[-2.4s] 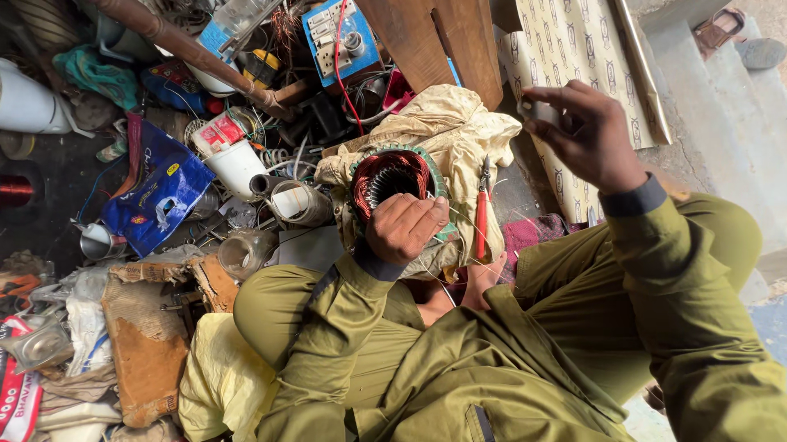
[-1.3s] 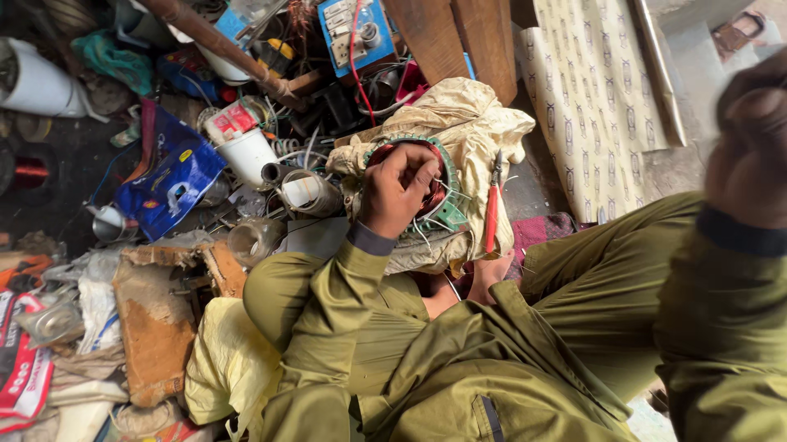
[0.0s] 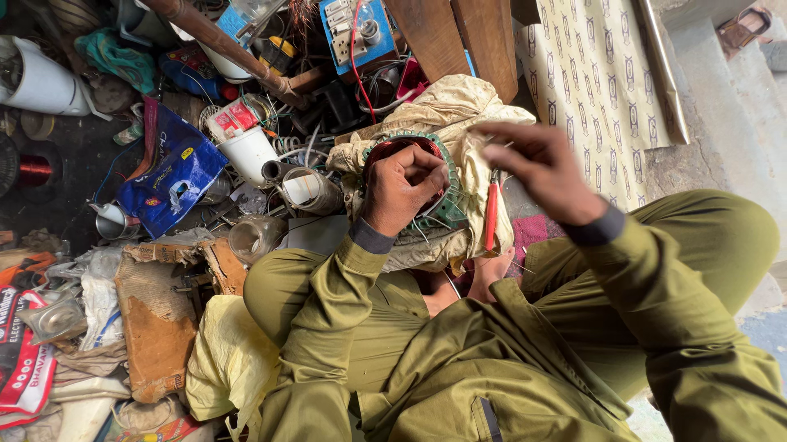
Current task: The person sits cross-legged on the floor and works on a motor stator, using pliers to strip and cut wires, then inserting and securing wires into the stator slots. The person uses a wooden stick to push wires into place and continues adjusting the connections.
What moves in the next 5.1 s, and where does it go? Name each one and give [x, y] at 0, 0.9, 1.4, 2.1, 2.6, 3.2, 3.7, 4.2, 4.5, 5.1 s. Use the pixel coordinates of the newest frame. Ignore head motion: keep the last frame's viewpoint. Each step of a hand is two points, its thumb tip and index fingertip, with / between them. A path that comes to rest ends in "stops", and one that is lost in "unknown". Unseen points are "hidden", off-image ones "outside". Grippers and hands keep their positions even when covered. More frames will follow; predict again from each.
short white insulation sleeve: hidden hidden hidden hidden [375, 284] [381, 242] [372, 255] [363, 256] stops
long flat metal blade: hidden [613, 160] [605, 165] [571, 198] [550, 218] hidden hidden [500, 230] stops
left hand: [442, 173]/[439, 169] [437, 202]/[424, 161] [447, 247]/[450, 215] [391, 293]/[369, 294] [394, 280]/[370, 271] [384, 245]/[372, 228] [360, 255]/[344, 243] [356, 257]/[334, 252] [363, 258]/[342, 255] [363, 259]/[341, 256]
right hand: [495, 157]/[483, 136] [520, 142]/[518, 112] [525, 132]/[527, 122] [515, 175]/[517, 162] [511, 171]/[516, 153] [476, 265]/[445, 269] [405, 253]/[393, 242] stops

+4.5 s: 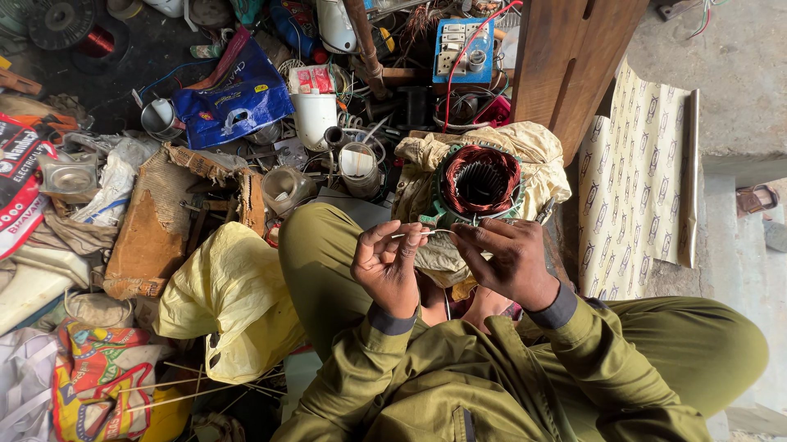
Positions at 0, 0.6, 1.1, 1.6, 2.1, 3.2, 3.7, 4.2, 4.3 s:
short white insulation sleeve: [421, 233] [419, 234] [424, 240] [483, 212] hidden hidden hidden hidden hidden
left hand: [415, 235]/[398, 224] [414, 235]/[396, 224] [437, 242]/[418, 224] [483, 209]/[482, 196] [493, 212]/[488, 199] [489, 227]/[486, 221] [278, 137]/[272, 130] [313, 164]/[313, 163] [315, 166]/[314, 166]
right hand: [460, 243]/[457, 228] [461, 242]/[456, 227] [459, 241]/[453, 223] [475, 219]/[476, 207] [491, 220]/[489, 213] [518, 228]/[511, 223] [624, 237]/[629, 228] [610, 219]/[619, 226] [605, 211]/[614, 220]

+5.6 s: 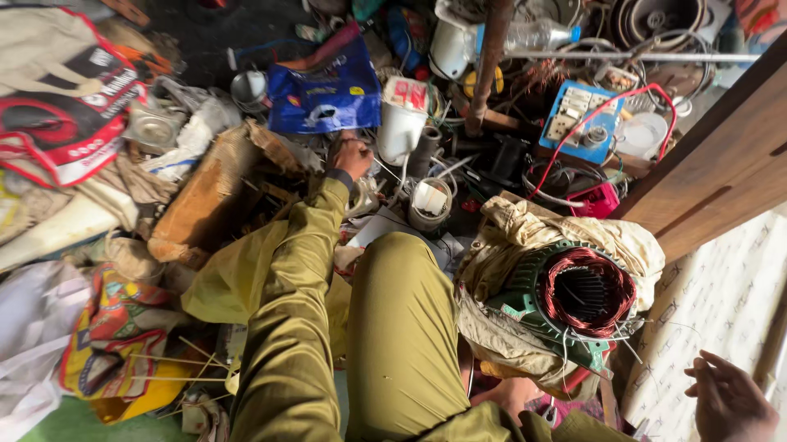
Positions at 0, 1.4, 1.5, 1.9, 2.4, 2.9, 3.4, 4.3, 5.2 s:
red-handled pliers: [578, 377] [578, 377] [578, 377] [578, 377] [578, 377] [578, 377] [596, 334] outside [530, 423]
long white wire: [400, 178] outside outside [645, 441] [637, 402] [636, 396] outside outside outside
short white insulation sleeve: hidden hidden hidden hidden hidden hidden [512, 391] hidden [496, 370]
left hand: [384, 143]/[374, 141] outside outside outside outside outside [511, 386]/[513, 351] [522, 367]/[504, 356] [520, 376]/[494, 364]
right hand: [696, 361]/[699, 361] outside outside outside outside/[601, 438] outside/[589, 424] [566, 331]/[591, 329] outside outside/[512, 421]

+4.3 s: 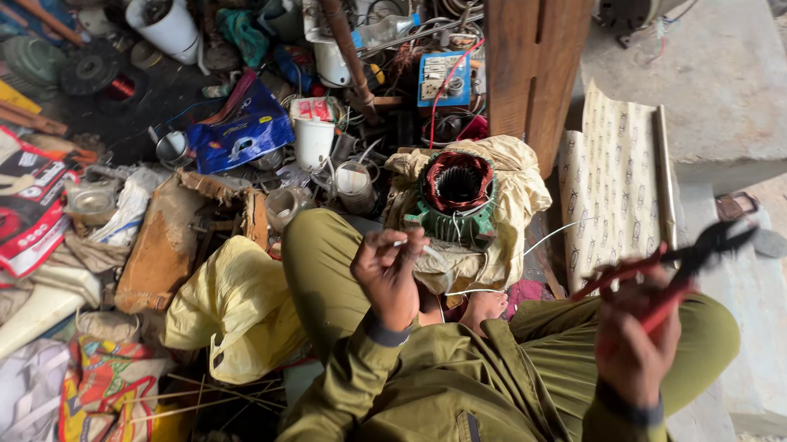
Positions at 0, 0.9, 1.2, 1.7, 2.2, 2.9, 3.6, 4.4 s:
red-handled pliers: [670, 273] [456, 297] [459, 302] [462, 296] [465, 294] [468, 294] [471, 297] [467, 311]
long white wire: [504, 280] [496, 278] [492, 284] [510, 272] [509, 267] [496, 276] [484, 286] [504, 297]
short white insulation sleeve: hidden [402, 255] [420, 234] [421, 270] [421, 259] [426, 257] [416, 260] [417, 276]
left hand: [416, 242]/[402, 241] [421, 252]/[399, 251] [441, 255]/[432, 233] [444, 261]/[438, 255] [446, 258]/[443, 250] [444, 257]/[440, 249] [429, 257]/[431, 259] [431, 269]/[433, 269]
right hand: [613, 315]/[640, 268] [450, 350]/[444, 302] [450, 347]/[445, 312] [453, 342]/[445, 303] [456, 339]/[449, 294] [463, 341]/[458, 297] [470, 336]/[463, 300] [459, 357]/[454, 321]

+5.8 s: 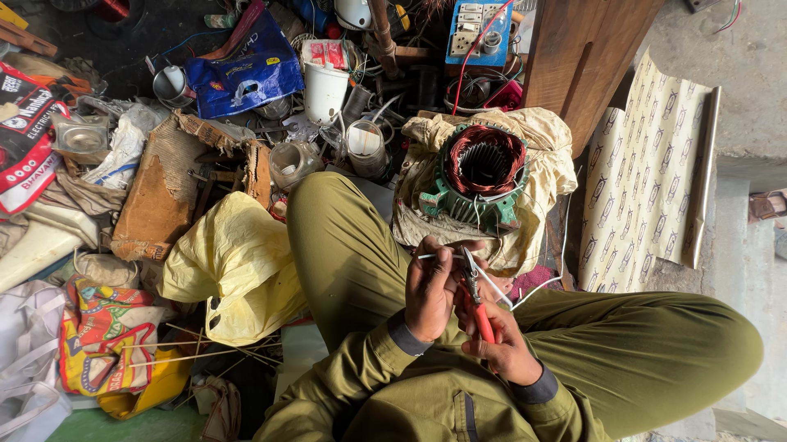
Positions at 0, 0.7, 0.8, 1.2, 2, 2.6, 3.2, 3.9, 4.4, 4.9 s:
red-handled pliers: [477, 301] [466, 309] [464, 307] [462, 305] [475, 285] [468, 290] [470, 295] [473, 293] [475, 295] [651, 257]
long white wire: [513, 304] [505, 297] [509, 299] [498, 287] [526, 276] [520, 279] [515, 282] [515, 280] [511, 282] [503, 275]
short white insulation sleeve: [430, 257] [413, 249] [418, 252] [391, 234] [421, 246] [441, 254] hidden hidden hidden [429, 232]
left hand: [446, 250]/[448, 257] [435, 251]/[420, 246] [436, 253]/[417, 247] [407, 224]/[389, 227] [442, 260]/[445, 238] [446, 261]/[441, 265] [444, 257]/[438, 268] [444, 259]/[464, 244] [442, 258]/[448, 255] [440, 238]/[449, 239]
right hand: [468, 351]/[477, 335] [466, 354]/[469, 335] [466, 353]/[465, 333] [460, 352]/[454, 329] [464, 329]/[460, 300] [467, 335]/[460, 305] [477, 345]/[462, 316] [478, 342]/[472, 320] [488, 347]/[473, 319] [597, 293]/[610, 264]

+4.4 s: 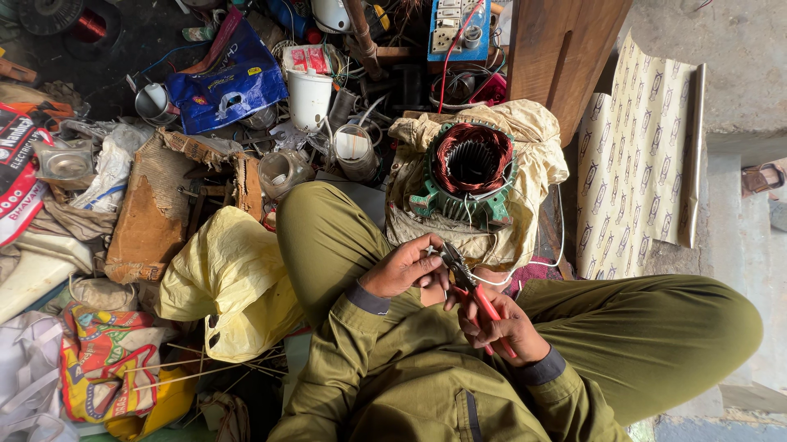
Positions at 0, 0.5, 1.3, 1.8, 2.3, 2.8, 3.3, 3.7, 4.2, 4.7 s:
red-handled pliers: [473, 295] [643, 248] [551, 154] stops
long white wire: [509, 277] [500, 271] [522, 254] [552, 248] [583, 181] [547, 256] [550, 242] [549, 240] [547, 243] [541, 248]
short white insulation sleeve: hidden [423, 234] hidden hidden [543, 238] [642, 190] [643, 190] [639, 190] [627, 188] [608, 179]
left hand: [438, 258]/[444, 255] [434, 239]/[443, 239] [443, 238]/[457, 242] [516, 240]/[522, 229] [529, 239]/[527, 231] [533, 164]/[549, 144] [562, 172]/[570, 154] [565, 173]/[569, 155] [561, 181]/[579, 151] [545, 177]/[565, 144]
right hand: [491, 344]/[474, 317] [594, 283]/[605, 254] [593, 209]/[597, 199] [528, 238]/[533, 225] [536, 245]/[544, 226] [633, 187]/[655, 172] [629, 186]/[698, 160] [626, 183]/[694, 163] [605, 180]/[670, 157] [587, 172]/[655, 139]

